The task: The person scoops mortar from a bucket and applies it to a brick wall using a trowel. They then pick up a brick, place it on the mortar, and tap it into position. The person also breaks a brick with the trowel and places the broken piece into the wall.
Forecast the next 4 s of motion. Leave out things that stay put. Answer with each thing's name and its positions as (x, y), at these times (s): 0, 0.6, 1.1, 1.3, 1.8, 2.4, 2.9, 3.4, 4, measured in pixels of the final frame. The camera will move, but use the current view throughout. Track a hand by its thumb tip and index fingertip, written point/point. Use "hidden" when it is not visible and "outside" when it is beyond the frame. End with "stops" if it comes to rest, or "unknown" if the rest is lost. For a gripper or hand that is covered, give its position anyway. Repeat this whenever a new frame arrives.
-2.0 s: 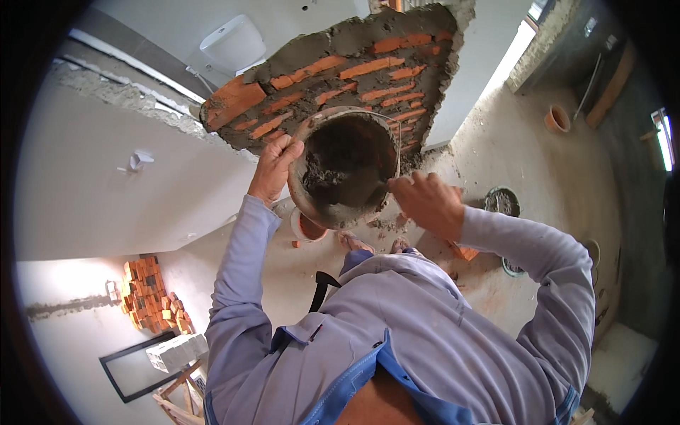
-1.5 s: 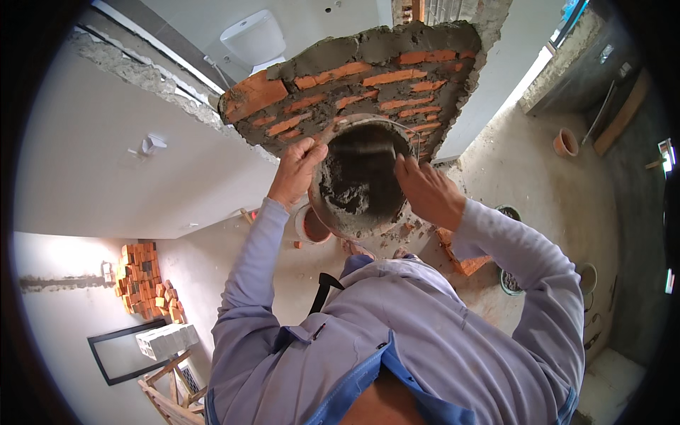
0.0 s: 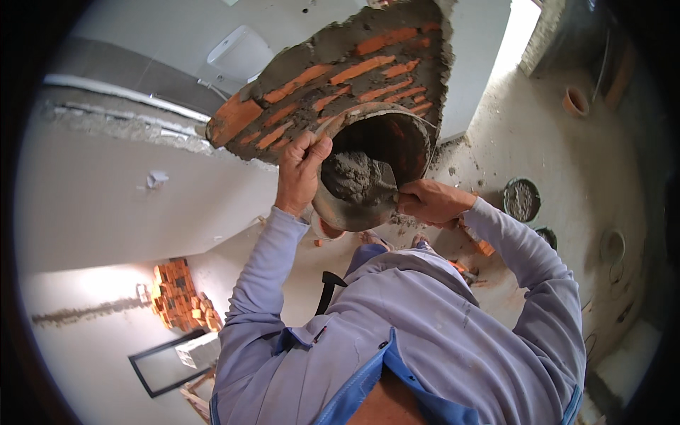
brown mortar-stained bucket: (372, 167) (296, 172) (293, 182) (302, 171) (306, 179) (306, 186) (287, 183) (293, 187) (301, 185)
steel trowel: (363, 181) (299, 153) (262, 81) (263, 55) (291, 97) (297, 98) (301, 173) (299, 164) (315, 195)
left hand: (329, 138)/(320, 158) (259, 191)/(265, 194) (269, 192)/(273, 199) (274, 181)/(280, 186) (282, 184)/(286, 190) (280, 192)/(285, 194) (259, 176)/(263, 183) (252, 168)/(252, 181) (251, 167)/(253, 180)
right hand: (403, 208)/(410, 211) (346, 162)/(354, 169) (300, 92)/(295, 77) (293, 90)/(297, 78) (312, 135)/(315, 140) (323, 131)/(329, 122) (350, 191)/(346, 177) (347, 190)/(333, 167) (371, 200)/(346, 179)

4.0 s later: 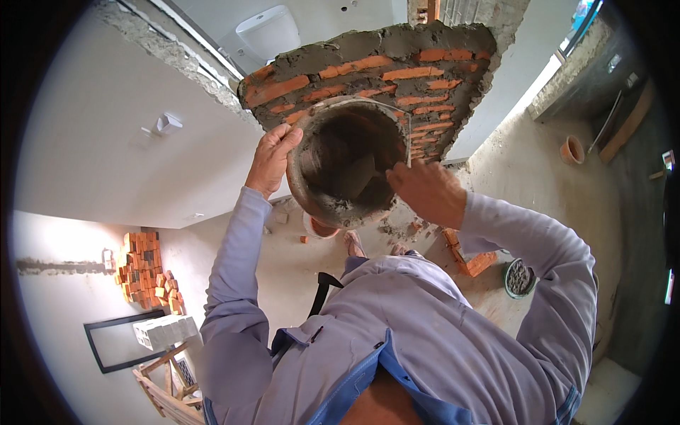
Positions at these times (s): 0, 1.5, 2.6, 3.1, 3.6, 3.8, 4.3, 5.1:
brown mortar-stained bucket: (347, 161) (394, 162) (294, 182) (305, 182) (317, 197) (308, 204) (335, 212) (491, 168)
steel trowel: (356, 176) (370, 178) (266, 52) (276, 64) (303, 121) (264, 82) (415, 217) (531, 246)
left hand: (299, 129)/(296, 143) (388, 118)/(368, 127) (267, 188)/(272, 197) (280, 183)/(283, 192) (292, 196)/(291, 202) (289, 192)/(294, 195) (327, 205)/(322, 209) (475, 165)/(475, 171)
right hand: (412, 193)/(393, 167) (407, 203)/(402, 210) (308, 79)/(305, 66) (301, 106)/(301, 99) (314, 165)/(319, 150) (291, 118)/(292, 103) (412, 257)/(416, 245) (512, 251)/(513, 251)

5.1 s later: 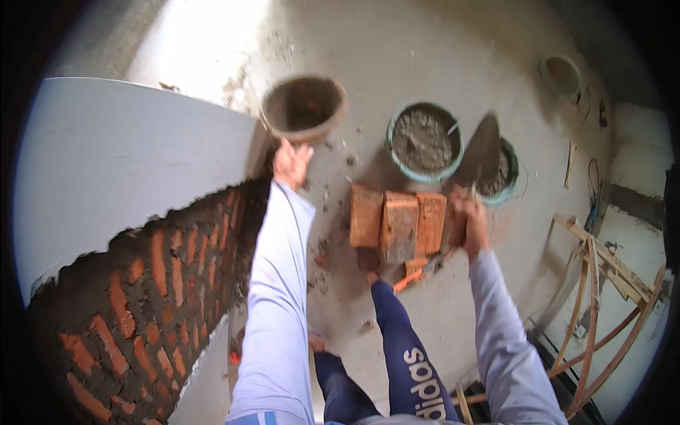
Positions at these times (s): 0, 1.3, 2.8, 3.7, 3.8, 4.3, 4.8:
brown mortar-stained bucket: (304, 108) (295, 120) stops
steel trowel: (481, 157) (280, 182) (289, 257) outside hidden hidden outside
teal bucket of mortar: (424, 141) (282, 233) (285, 252) stops
left hand: (280, 138)/(293, 136) (364, 378)/(342, 369) (324, 387)/(318, 381) unknown
right hand: (459, 202)/(459, 193) (289, 229)/(295, 229) (309, 287)/(314, 285) unknown

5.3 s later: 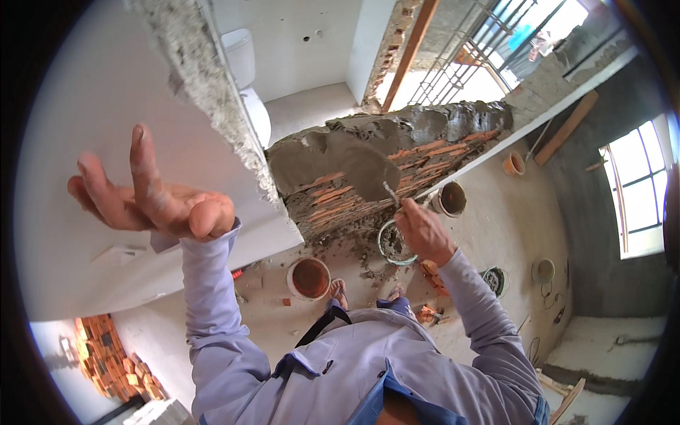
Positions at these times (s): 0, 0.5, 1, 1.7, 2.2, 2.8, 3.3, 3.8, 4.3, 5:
steel trowel: (370, 173) (411, 171) (368, 152) (478, 135) (519, 130) (479, 129) (480, 101) (333, 116) (368, 158) (458, 145)
left hand: (197, 244)/(143, 117) (212, 239)/(160, 117) (208, 244)/(134, 128) (249, 171)/(130, 106) (198, 120)/(117, 120) (206, 138)/(119, 130) (202, 178)/(126, 136) (209, 168)/(157, 109) (201, 175)/(137, 127) (212, 159)/(144, 133)
right hand: (399, 217)/(408, 213) (441, 220)/(447, 221) (416, 197)/(421, 191) (506, 167)/(509, 169) (537, 158)/(536, 164) (518, 157)/(517, 158) (505, 122)/(505, 118) (395, 148)/(390, 134) (406, 197)/(416, 190) (477, 179)/(481, 179)

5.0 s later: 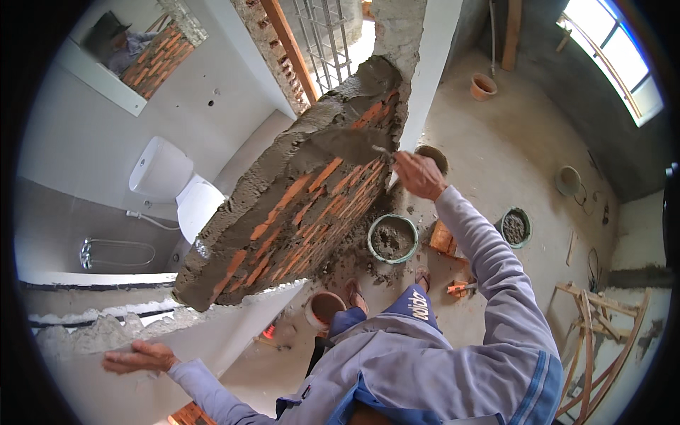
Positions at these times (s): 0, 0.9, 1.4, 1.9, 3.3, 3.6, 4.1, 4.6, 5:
steel trowel: (351, 146) (315, 211) (407, 236) (400, 247) (270, 149) (241, 163) (247, 221) (225, 250) (269, 203)
left hand: (134, 343)/(107, 350) (375, 350)/(365, 344) (387, 363)/(367, 343) (384, 362)/(372, 347) (370, 344)/(371, 340) (349, 340)/(346, 336) (327, 313)/(323, 307) (336, 323)/(333, 317) (339, 308)/(337, 304)
right hand: (396, 168)/(402, 164) (355, 240)/(356, 234) (424, 250)/(422, 244) (405, 260)/(407, 261) (339, 152)/(347, 140) (311, 188)/(309, 176) (298, 230)/(309, 216) (285, 268)/(275, 253) (326, 221)/(330, 213)

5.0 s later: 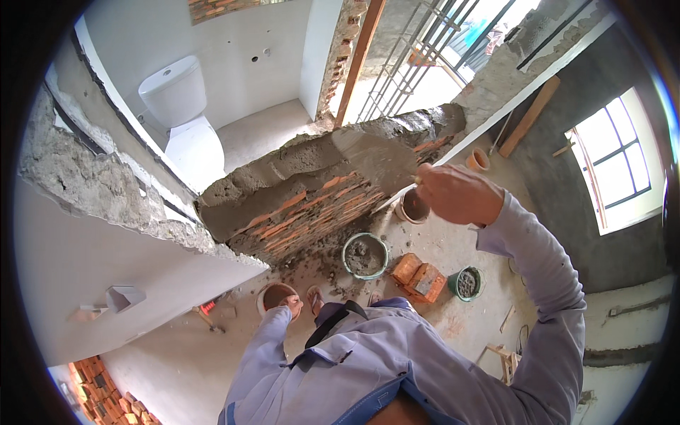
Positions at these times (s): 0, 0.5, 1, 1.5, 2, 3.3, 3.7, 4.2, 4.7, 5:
steel trowel: (377, 159) (310, 197) (279, 122) (420, 120) (418, 166) hidden (404, 310) (458, 306) (445, 295) (453, 286)
red clay brick: (425, 282) (425, 282) (425, 282) (425, 282) hidden (425, 276) (439, 258) (490, 176) (448, 114) (448, 117)
left hand: (303, 303)/(299, 298) (294, 310)/(289, 304) (301, 314)/(298, 314) (288, 314)/(285, 313) (294, 324)/(287, 316) (423, 290)/(416, 267) (431, 255)/(428, 260) (477, 190)/(474, 146) (431, 122)/(440, 94) (432, 125)/(439, 97)
right hand: (428, 194)/(432, 189) (369, 239)/(359, 228) (352, 145)/(340, 128) (452, 167)/(448, 156) (435, 210)/(438, 202) (369, 326)/(367, 329) (397, 329)/(397, 331) (448, 321)/(448, 323) (436, 306)/(434, 309) (444, 299)/(444, 302)

